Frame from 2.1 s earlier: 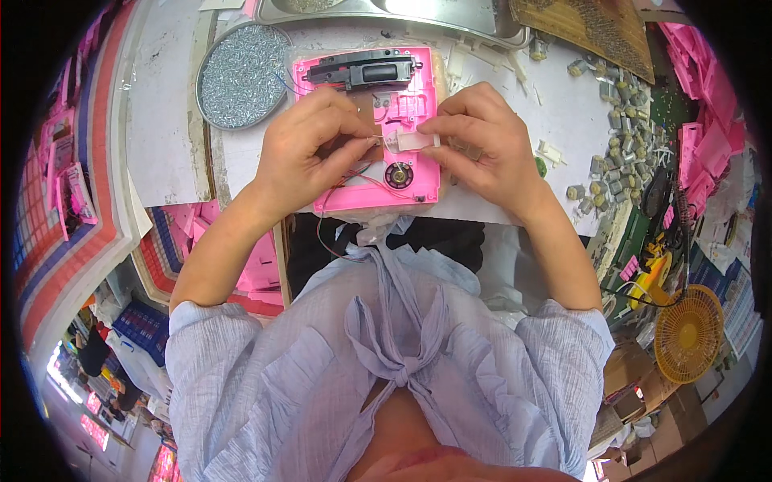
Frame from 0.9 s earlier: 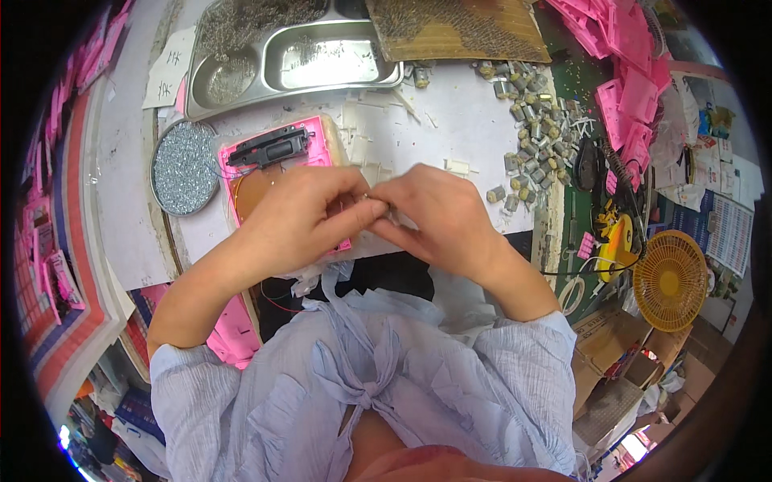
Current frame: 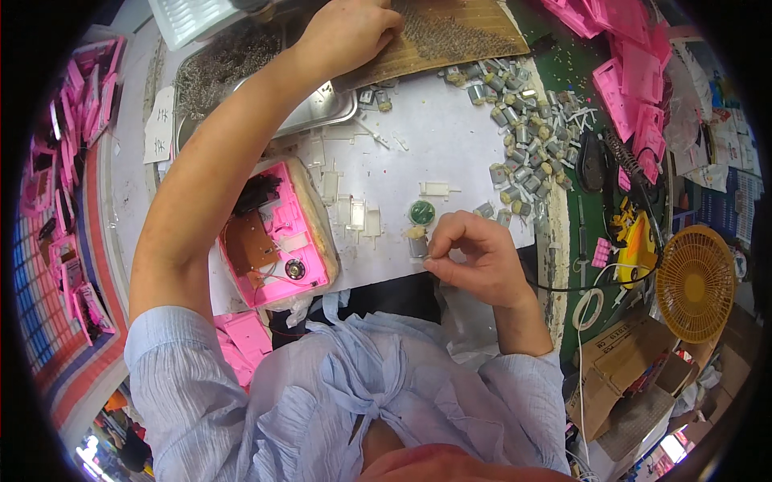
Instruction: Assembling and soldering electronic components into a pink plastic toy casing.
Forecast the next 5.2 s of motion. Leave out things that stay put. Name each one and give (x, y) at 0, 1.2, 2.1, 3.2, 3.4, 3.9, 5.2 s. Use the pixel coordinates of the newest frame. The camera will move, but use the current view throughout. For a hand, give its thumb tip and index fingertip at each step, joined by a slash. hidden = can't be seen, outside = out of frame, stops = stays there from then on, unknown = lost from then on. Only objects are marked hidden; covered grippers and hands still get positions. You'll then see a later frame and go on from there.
small grey metal motor: (417, 242) hidden (316, 256) (316, 280) (317, 287) hidden hidden
left hand: (390, 32)/(386, 31) (293, 274)/(296, 264) (303, 282)/(297, 259) (299, 290)/(284, 280) (293, 289)/(280, 282) (290, 280)/(274, 270) (258, 255)/(249, 248)
right hand: (427, 267)/(433, 256) (439, 215)/(419, 193) (317, 276)/(305, 236) (309, 293)/(294, 267) (307, 304)/(293, 284) (322, 270)/(290, 257) (240, 226)/(231, 222)

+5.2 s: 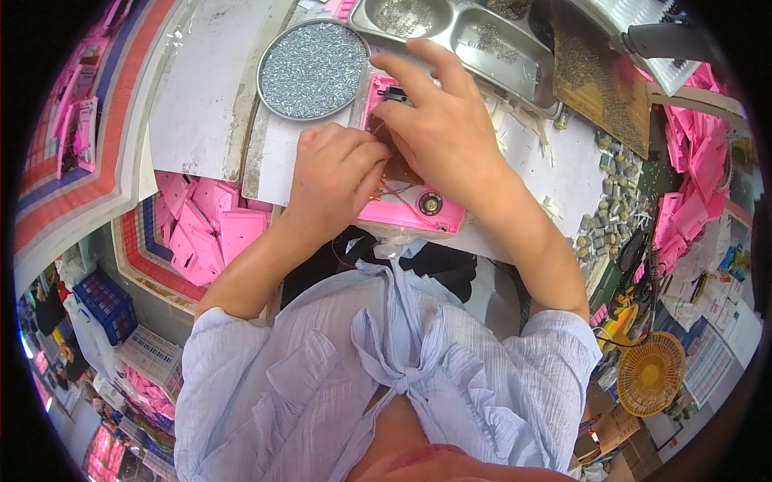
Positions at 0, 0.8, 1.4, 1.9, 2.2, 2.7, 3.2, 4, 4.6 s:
small grey metal motor: hidden hidden (427, 136) (433, 142) (456, 146) stops
black soldering iron: (662, 268) (662, 268) (662, 268) (662, 268) (662, 268) (662, 268) (646, 281) (551, 235) (549, 224)
left hand: (379, 165)/(382, 153) (312, 164)/(317, 153) (420, 153)/(431, 135) (404, 139)/(419, 118) (448, 140)/(456, 119) (442, 138)/(442, 137) (441, 141)/(442, 135) (436, 153)/(443, 145) (436, 153)/(443, 143)
right hand: (395, 126)/(393, 115) (395, 138)/(394, 128) (445, 146)/(447, 136) (452, 141)/(458, 132) (461, 139)/(471, 129) (555, 205)/(571, 185) (656, 303)/(653, 291) (507, 234)/(524, 212) (503, 225)/(521, 201)

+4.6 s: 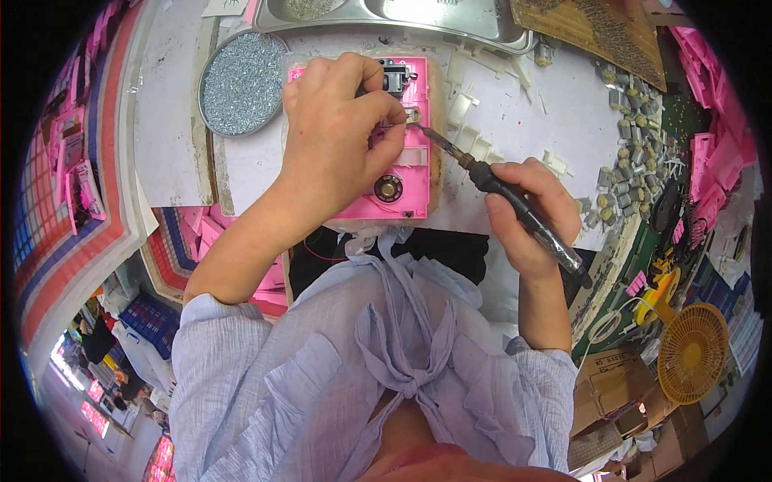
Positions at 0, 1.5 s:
black soldering iron: (509, 198) (547, 201)
right hand: (483, 197)/(498, 165) (514, 212)/(538, 179)

